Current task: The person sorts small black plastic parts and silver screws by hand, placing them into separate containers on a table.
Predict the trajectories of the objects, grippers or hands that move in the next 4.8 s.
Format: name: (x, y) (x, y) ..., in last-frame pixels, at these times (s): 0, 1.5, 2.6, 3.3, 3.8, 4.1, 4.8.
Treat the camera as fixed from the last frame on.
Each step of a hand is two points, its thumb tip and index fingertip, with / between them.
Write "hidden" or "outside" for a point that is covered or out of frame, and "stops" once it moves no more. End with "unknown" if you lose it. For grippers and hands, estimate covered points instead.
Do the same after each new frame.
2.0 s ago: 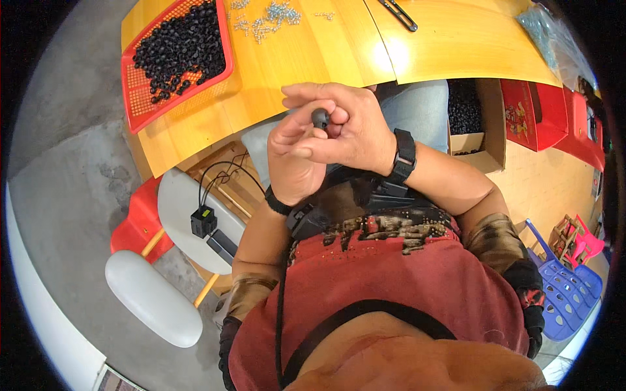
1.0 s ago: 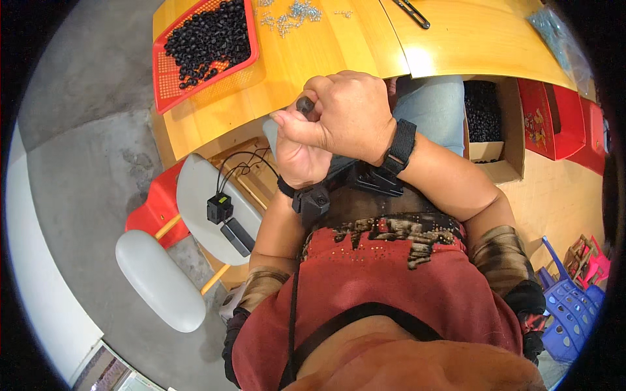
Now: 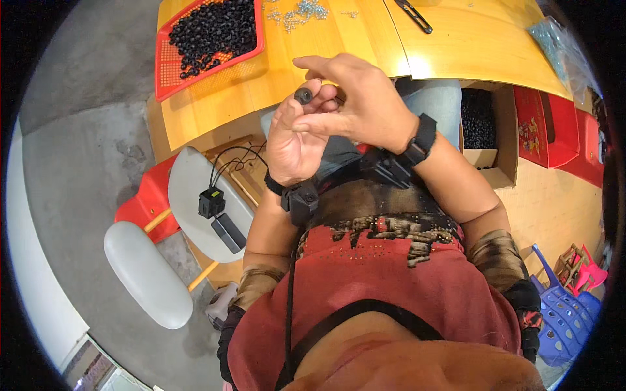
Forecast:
round black plastic knob: (303, 95) (382, 37) hidden hidden hidden hidden hidden
left hand: (280, 104)/(310, 87) (325, 47)/(346, 50) (287, 60)/(294, 55) (275, 59)/(283, 54) (248, 58)/(269, 65) (253, 51)/(281, 55) (227, 29)/(235, 27)
right hand: (304, 119)/(307, 76) (381, 48)/(382, 36) outside (353, 56)/(350, 59) (354, 72)/(350, 67) (360, 68)/(355, 65) (362, 67)/(360, 68)

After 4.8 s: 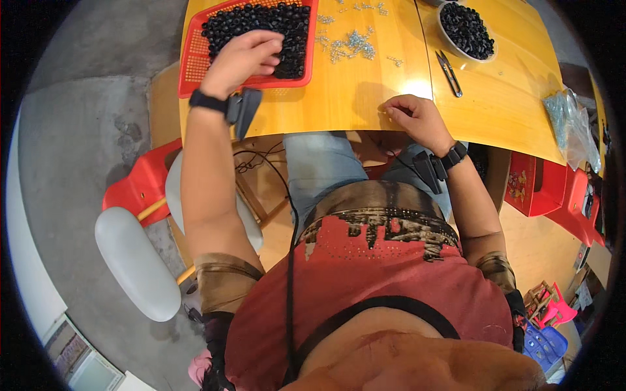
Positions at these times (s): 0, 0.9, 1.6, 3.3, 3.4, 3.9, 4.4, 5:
clear plastic bowl: outside outside outside (414, 69) (420, 80) (420, 89) stops
left hand: (275, 41)/(280, 39) (296, 57)/(288, 46) (294, 88)/(298, 76) (393, 103)/(395, 92) (415, 108)/(420, 89) (407, 92)/(406, 80) (357, 89)/(356, 82) (345, 97)/(346, 92)
right hand: (391, 111)/(387, 109) (410, 2)/outside outside (431, 100)/(426, 103) (430, 109)/(428, 112) (431, 114)/(425, 115) (440, 126)/(454, 114) (421, 126)/(434, 117)

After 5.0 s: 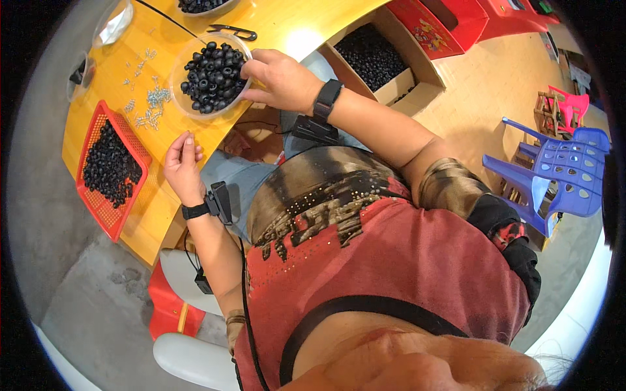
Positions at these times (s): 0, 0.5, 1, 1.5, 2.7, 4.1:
clear plastic bowl: (211, 76) (353, 24) (391, 45) (397, 36) (164, 40) (167, 41)
left hand: (188, 138)/(188, 132) (187, 139)/(187, 133) (185, 140)/(186, 136) (185, 143)/(185, 139) (203, 133)/(203, 128) (131, 201)/(127, 194)
right hand: (247, 96)/(248, 77) (363, 58)/(377, 49) (409, 56)/(398, 63) (411, 50)/(401, 56) (187, 55)/(196, 32) (222, 86)/(219, 79)

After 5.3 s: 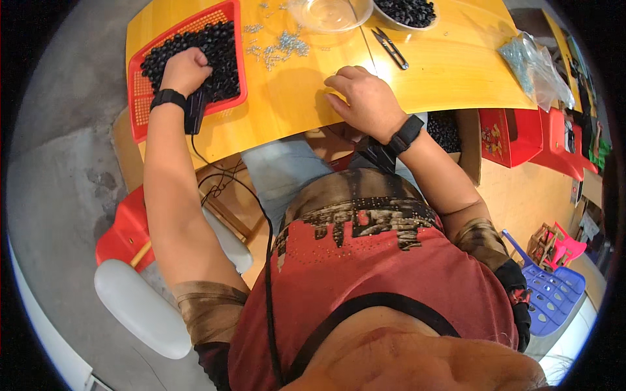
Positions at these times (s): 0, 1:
left hand: (207, 68)/(201, 63) (305, 106)/(310, 93)
right hand: (332, 95)/(337, 89) (329, 112)/(325, 101)

